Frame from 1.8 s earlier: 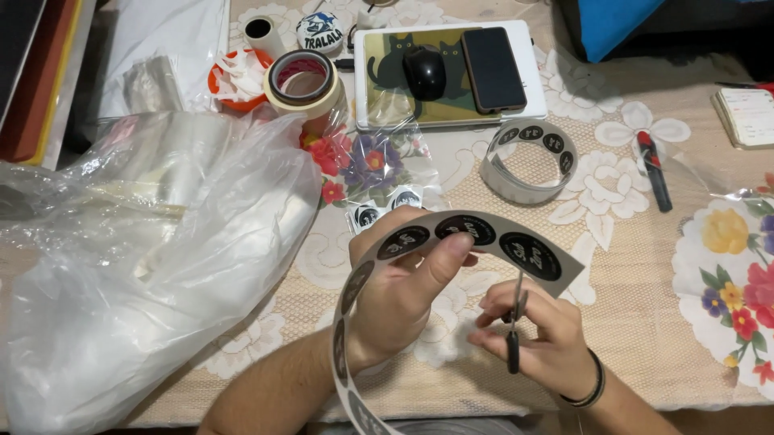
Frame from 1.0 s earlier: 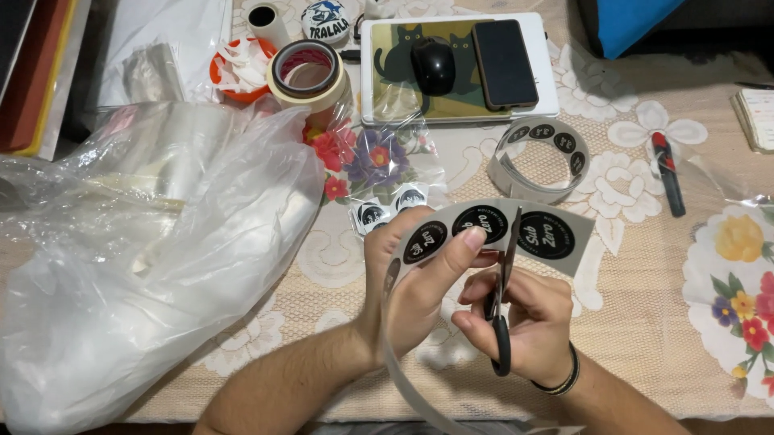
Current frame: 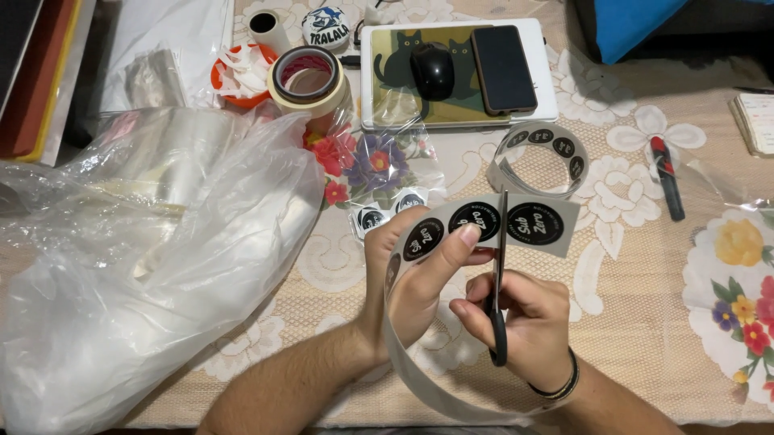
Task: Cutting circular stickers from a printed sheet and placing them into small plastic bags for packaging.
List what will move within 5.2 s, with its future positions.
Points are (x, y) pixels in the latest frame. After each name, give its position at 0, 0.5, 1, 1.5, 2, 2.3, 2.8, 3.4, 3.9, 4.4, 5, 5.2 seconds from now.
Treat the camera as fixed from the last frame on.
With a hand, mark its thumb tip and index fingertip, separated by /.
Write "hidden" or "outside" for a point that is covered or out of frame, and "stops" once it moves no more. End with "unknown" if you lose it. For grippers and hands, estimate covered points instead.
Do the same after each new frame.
black-handled scissors: (497, 285) (469, 237) (463, 249) (465, 249) (449, 276) (454, 269) (458, 269) (456, 266) (453, 262) (467, 251) (474, 260) (460, 278)
strip of round black Sub Zero stickers: (421, 240) (406, 196) (399, 205) (391, 208) (395, 220) (400, 229) (401, 231) (400, 229) (400, 226) (408, 214) (402, 214) (400, 214)
left hand: (471, 229)/(463, 248) (425, 187)/(416, 195) (416, 205)/(413, 203) (414, 203)/(407, 205) (431, 211)/(426, 217) (440, 223)/(434, 229) (447, 226)/(443, 231) (438, 224)/(433, 228) (439, 226)/(429, 225) (420, 213)/(418, 228) (413, 217)/(414, 229) (417, 211)/(426, 219)
right hand: (452, 303)/(475, 303) (443, 259)/(456, 259) (438, 261)/(451, 264) (440, 263)/(453, 266) (421, 283)/(437, 281) (421, 280)/(438, 279) (423, 277)/(438, 278) (424, 277)/(442, 281) (424, 278)/(441, 280) (438, 264)/(456, 267) (438, 271)/(459, 261) (422, 294)/(443, 278)

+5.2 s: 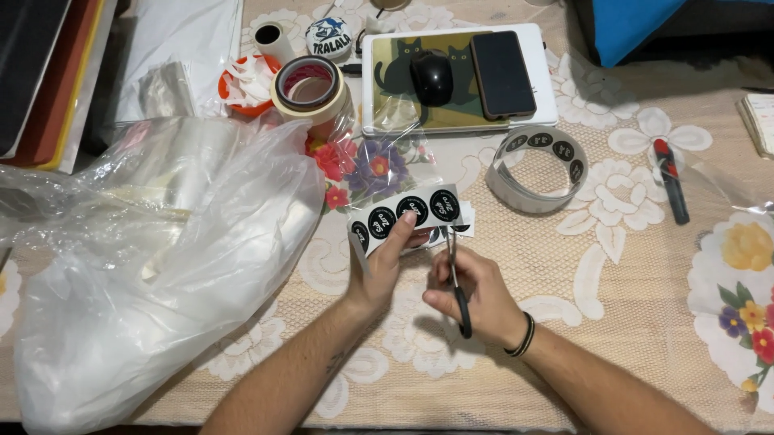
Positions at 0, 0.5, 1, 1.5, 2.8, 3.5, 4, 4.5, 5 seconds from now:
black-handled scissors: (456, 280) (448, 274) (449, 274) (449, 272) (479, 260) (451, 278) (451, 275) stops
left hand: (412, 214)/(423, 222) (430, 232)/(434, 245) (426, 230)/(429, 245) (426, 230)/(429, 243) (421, 230)/(429, 234) (423, 228)/(429, 238) (418, 222)/(422, 223) (417, 221)/(422, 226) (416, 220)/(413, 224)
right hand: (418, 297)/(440, 281) (415, 294)/(436, 287) (416, 293)/(436, 286) (416, 293)/(438, 289) (439, 282)/(460, 268) (414, 301)/(434, 289) (416, 296)/(436, 288) (414, 295)/(436, 289) (417, 296)/(444, 296)

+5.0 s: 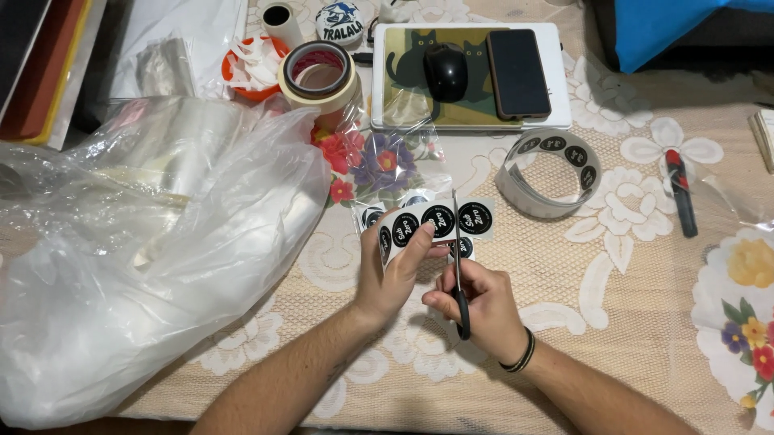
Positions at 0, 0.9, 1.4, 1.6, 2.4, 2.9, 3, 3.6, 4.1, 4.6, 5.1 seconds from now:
black-handled scissors: (458, 275) (485, 269) (457, 281) (458, 280) (458, 278) (504, 252) (515, 247) (455, 291) (456, 282) stops
strip of round black Sub Zero stickers: (420, 225) (428, 220) (434, 227) (435, 226) (433, 225) (438, 235) (450, 240) (443, 220) stops
left hand: (430, 222)/(424, 225) (448, 229)/(446, 234) (440, 231)/(437, 238) (442, 232)/(439, 240) (439, 231)/(431, 249) (458, 248)/(449, 250) (471, 253)/(463, 254) (433, 220)/(428, 227) (438, 228)/(432, 233) stops
right hand: (423, 299)/(450, 300) (441, 289)/(463, 274) (420, 303)/(441, 295) (420, 303)/(442, 294) (421, 304)/(446, 300) (461, 266)/(478, 254) (471, 252)/(485, 246) (416, 311)/(432, 292) (416, 308)/(434, 295) stops

